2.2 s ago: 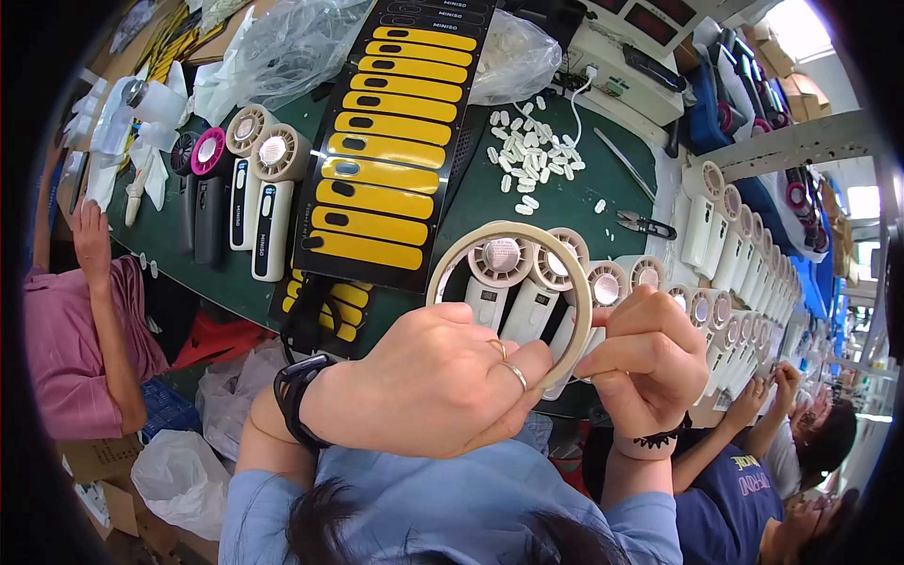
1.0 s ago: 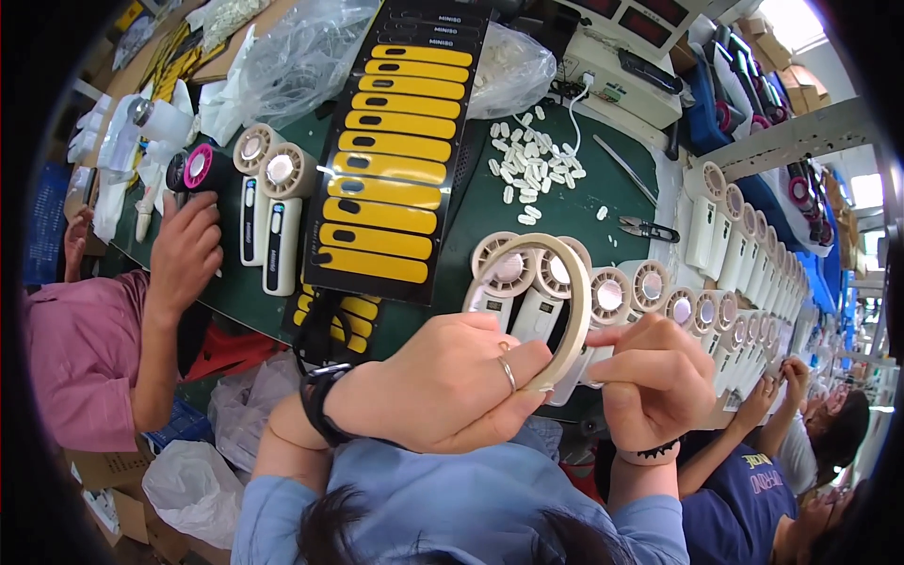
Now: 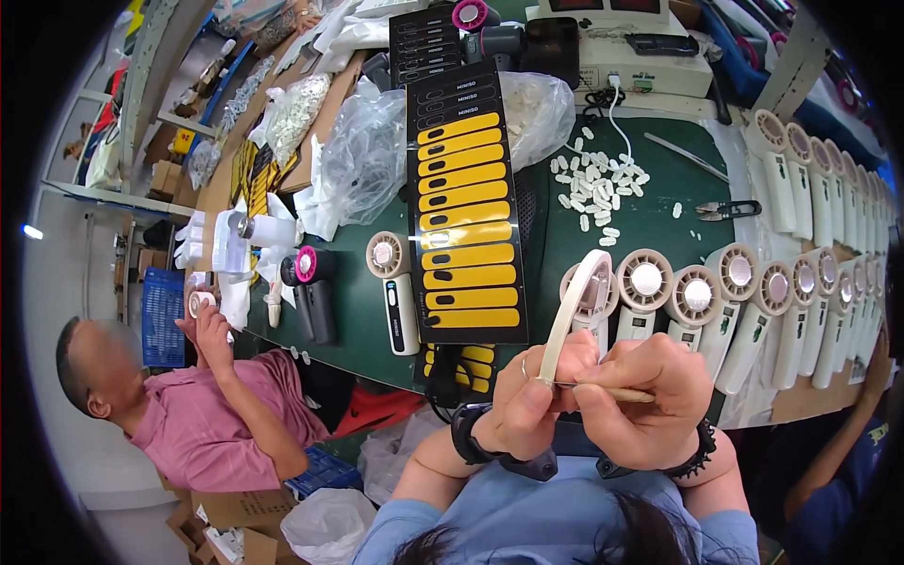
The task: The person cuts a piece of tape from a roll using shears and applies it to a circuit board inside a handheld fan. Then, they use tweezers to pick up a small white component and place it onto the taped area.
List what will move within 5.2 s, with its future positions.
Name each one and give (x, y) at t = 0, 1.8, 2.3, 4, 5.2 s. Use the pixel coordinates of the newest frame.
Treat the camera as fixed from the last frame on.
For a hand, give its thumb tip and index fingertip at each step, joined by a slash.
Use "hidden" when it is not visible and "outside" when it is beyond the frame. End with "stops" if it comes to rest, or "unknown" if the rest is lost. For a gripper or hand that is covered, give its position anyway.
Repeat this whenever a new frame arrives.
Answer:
left hand: (537, 389)/(595, 381) (536, 382)/(578, 388) (536, 382)/(580, 386) (535, 381)/(583, 387) (536, 376)/(585, 379)

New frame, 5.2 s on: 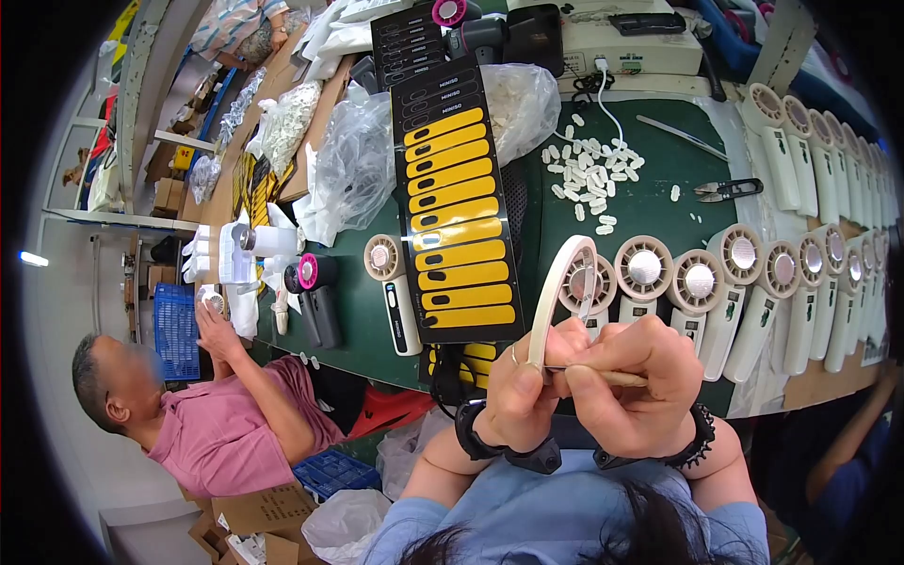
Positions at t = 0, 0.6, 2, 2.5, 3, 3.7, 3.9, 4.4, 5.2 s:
thin cream tape roll: (561, 301) (560, 302) (559, 301) (557, 299) (498, 302) (494, 309) (495, 309) (523, 307) (506, 311)
small blade knife with tan wrapped handle: (602, 377) hidden (602, 374) (602, 378) (608, 329) (600, 330) (602, 329) (610, 348) (642, 349)
left hand: (528, 375)/(582, 376) (525, 375)/(580, 380) (528, 370)/(581, 370) (538, 375)/(577, 363) (548, 366)/(562, 350) (561, 359)/(560, 341) (563, 360)/(565, 337) (567, 375)/(573, 346) (564, 370)/(561, 350)

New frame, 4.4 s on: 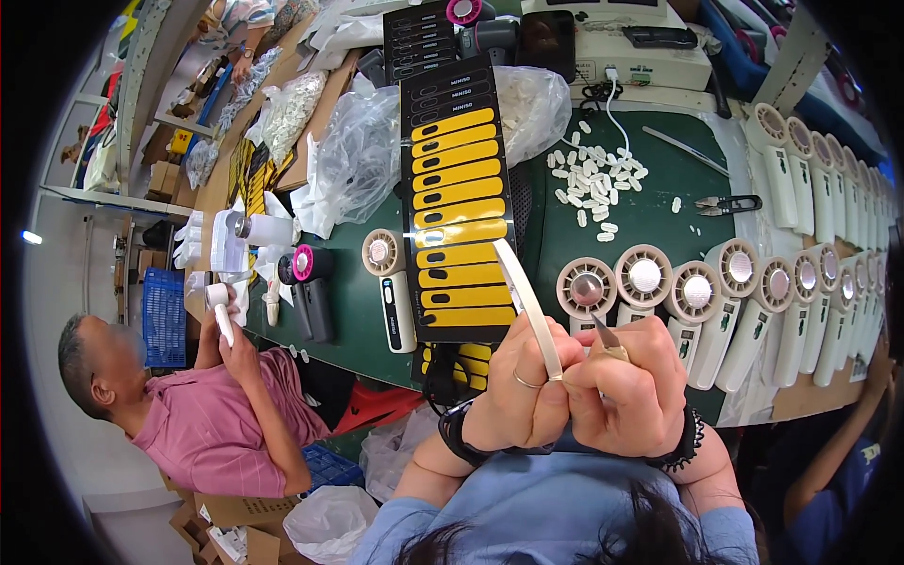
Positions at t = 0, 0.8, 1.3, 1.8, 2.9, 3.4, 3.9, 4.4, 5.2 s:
thin cream tape roll: (528, 308) (511, 312) (514, 313) (501, 317) (491, 304) (521, 321) (523, 317) (539, 321) (528, 318)
small blade knife with tan wrapped handle: (614, 352) (646, 354) (631, 351) (629, 353) (655, 390) (613, 356) (602, 342) (636, 366) (655, 373)
left hand: (569, 378)/(576, 349) (566, 372)/(565, 353) (567, 371)/(568, 350) (563, 368)/(560, 334) (504, 367)/(536, 340) (531, 389)/(558, 363) (542, 381)/(564, 346) (542, 384)/(565, 353) (553, 390)/(565, 352)
right hand: (567, 363)/(580, 363) (562, 383)/(591, 363) (564, 367)/(579, 360) (574, 367)/(583, 356) (611, 414)/(606, 409) (552, 385)/(557, 371) (556, 371)/(567, 367) (595, 379)/(603, 391) (594, 388)/(593, 388)

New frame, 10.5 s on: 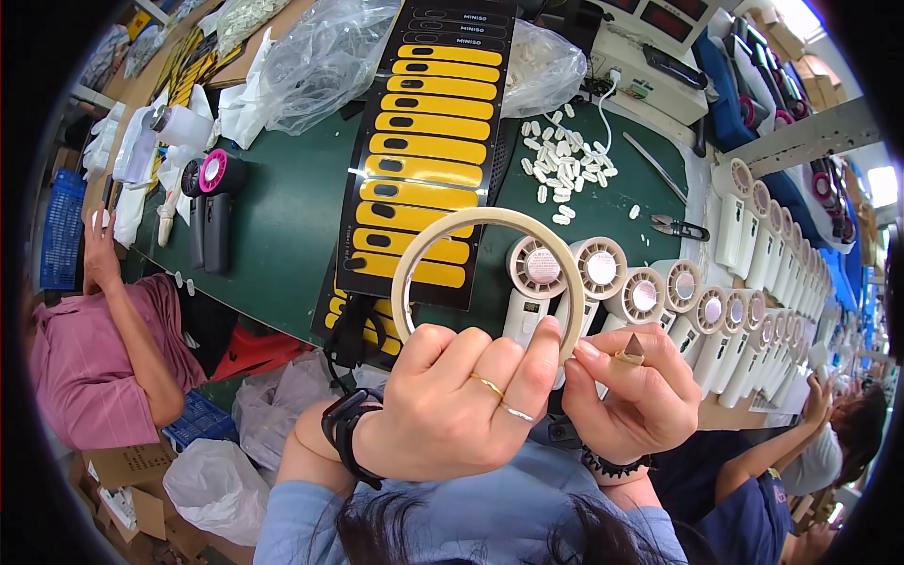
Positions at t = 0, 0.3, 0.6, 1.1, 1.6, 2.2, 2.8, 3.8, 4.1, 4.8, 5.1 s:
thin cream tape roll: hidden (487, 296) (488, 296) (487, 296) (486, 294) (487, 292) (502, 297) (505, 287) (504, 286) (515, 294) (530, 313)
small blade knife with tan wrapped handle: (631, 356) (630, 356) (629, 355) (628, 353) (626, 349) (627, 334) (635, 343) (630, 329) (629, 326) (631, 333) (630, 339)

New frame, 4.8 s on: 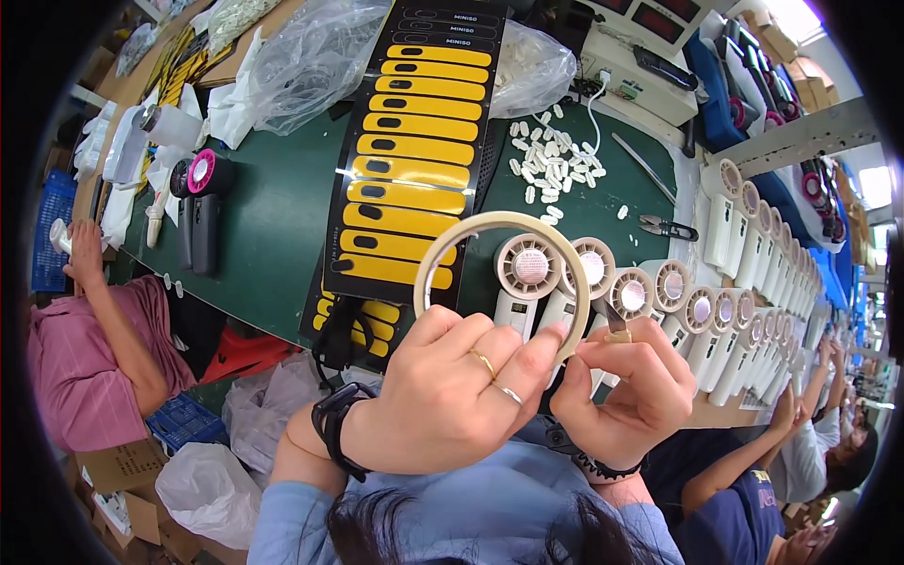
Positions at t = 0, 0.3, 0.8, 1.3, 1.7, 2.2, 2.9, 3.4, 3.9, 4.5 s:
thin cream tape roll: (501, 295) (517, 315) (500, 298) (506, 302) (502, 302) (495, 300) (494, 302) (483, 301) stops
small blade knife with tan wrapped handle: (619, 333) (618, 340) (611, 327) (611, 331) (609, 331) (607, 333) (610, 332) (593, 322) (593, 319) (603, 324)
left hand: (521, 368)/(549, 322) (529, 394)/(551, 352) (521, 380)/(552, 332) (520, 385)/(554, 335) (514, 388)/(547, 334) (516, 377)/(546, 327) (518, 371)/(545, 320) (508, 352)/(537, 309) (519, 354)/(536, 306) (518, 366)/(537, 313)
right hand: (576, 360)/(588, 355) (572, 374)/(584, 364) (566, 376)/(578, 356) (570, 374)/(580, 360) (566, 375)/(576, 362) (564, 369)/(574, 358) (568, 366)/(578, 353) (558, 353)/(565, 347) (563, 348)/(573, 350) (564, 358)/(571, 343)

